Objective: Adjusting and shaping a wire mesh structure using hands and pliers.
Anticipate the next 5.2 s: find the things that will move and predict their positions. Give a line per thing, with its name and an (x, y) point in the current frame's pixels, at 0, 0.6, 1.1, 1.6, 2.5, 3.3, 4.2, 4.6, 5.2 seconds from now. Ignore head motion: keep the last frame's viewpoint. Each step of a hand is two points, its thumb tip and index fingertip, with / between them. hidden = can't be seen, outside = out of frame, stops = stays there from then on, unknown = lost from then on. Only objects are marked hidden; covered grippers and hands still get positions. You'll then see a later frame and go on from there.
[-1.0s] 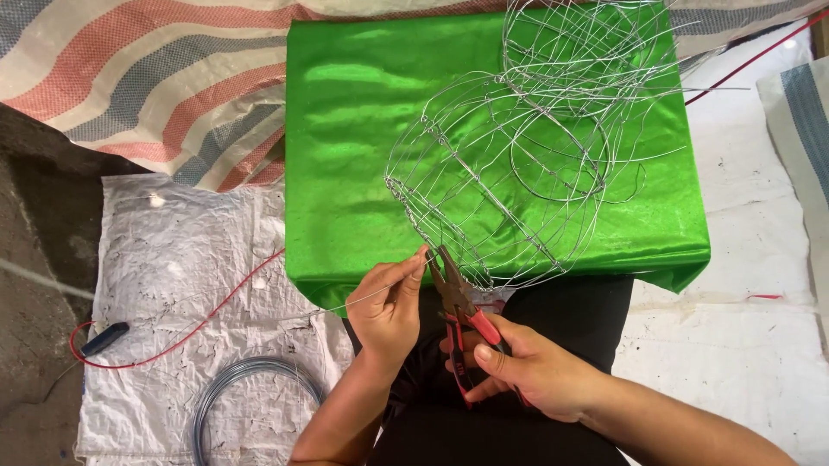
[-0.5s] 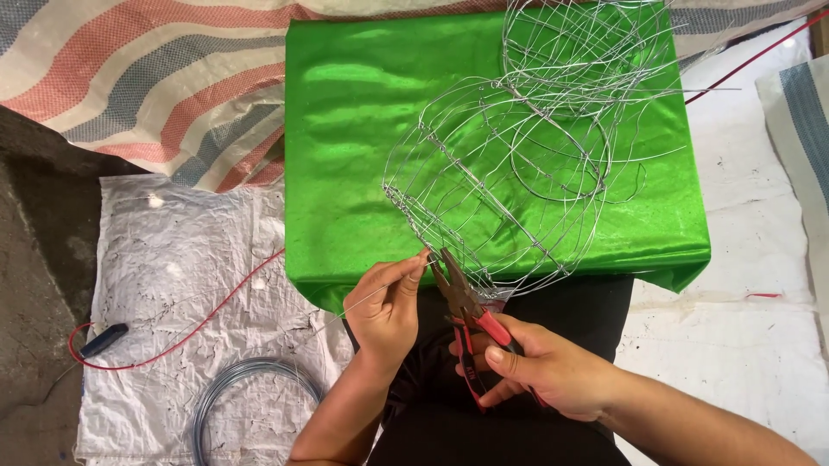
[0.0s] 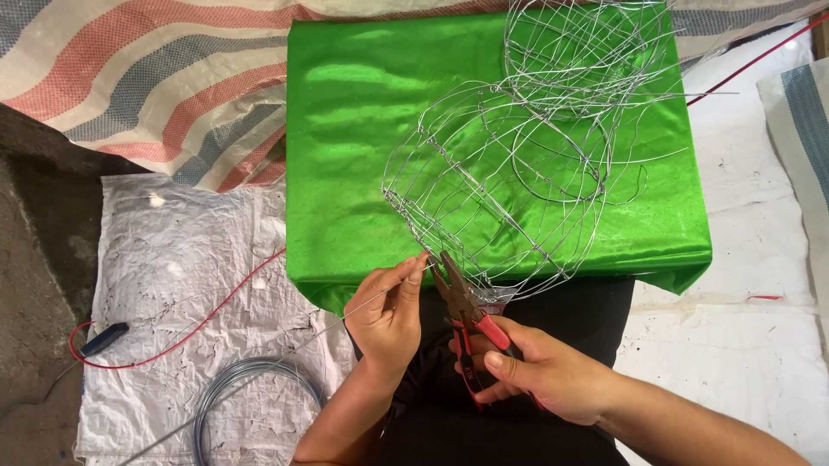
red-handled pliers: (471, 321) (470, 322) (467, 323) (472, 324) (487, 309) stops
oval wire mesh frame: (495, 189) (493, 190) (487, 192) (485, 193) (505, 195) (517, 200) (518, 197) (520, 197) (524, 200)
long silver wire strand: (288, 355) (311, 335) (311, 344) (326, 334) (222, 175) (268, 152) (234, 159) (312, 156) (332, 154)
left hand: (422, 270)/(415, 261) (420, 272)/(415, 260) (419, 272)/(415, 261) (419, 271)/(416, 261) (430, 258)/(425, 249) (434, 259)/(437, 250) (438, 255)/(438, 252) (434, 256)/(440, 251) (436, 249)/(439, 244)
right hand: (488, 357)/(459, 340) (489, 362)/(463, 345) (479, 368)/(460, 348) (479, 359)/(468, 353) (514, 347)/(471, 325) (525, 347)/(481, 329) (504, 353)/(482, 336) (510, 355)/(479, 332) (506, 357)/(472, 326)

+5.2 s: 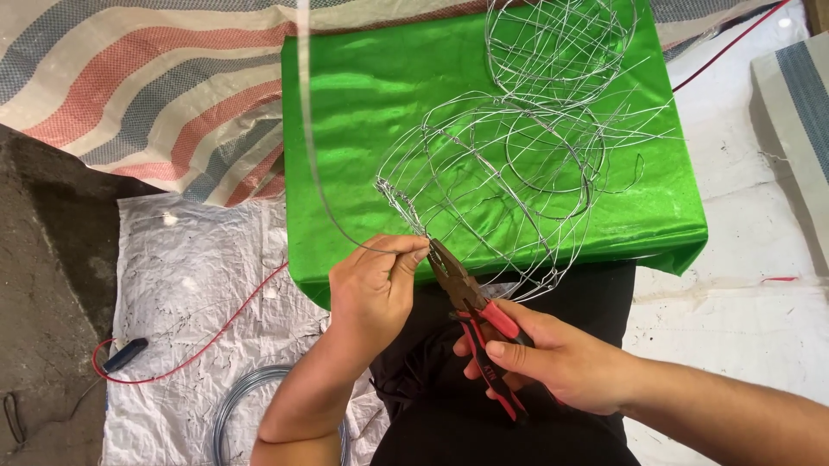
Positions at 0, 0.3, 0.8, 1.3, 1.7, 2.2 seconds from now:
red-handled pliers: (477, 307) (476, 308) (489, 301) (505, 307) (514, 317) (511, 324)
oval wire mesh frame: (486, 192) (485, 195) (494, 196) (517, 204) (532, 218) (523, 219)
long silver wire strand: (313, 162) (322, 146) (369, 123) (392, 108) (454, 113) (504, 104)
left hand: (420, 248)/(421, 243) (417, 241)/(419, 236) (384, 180)/(418, 200) (388, 150)/(450, 182) (448, 160)/(505, 187) (493, 140)/(536, 174)
right hand: (495, 349)/(462, 322) (493, 345)/(468, 337) (513, 328)/(492, 342) (537, 343)/(502, 338) (537, 348)/(517, 365) (526, 354)/(520, 366)

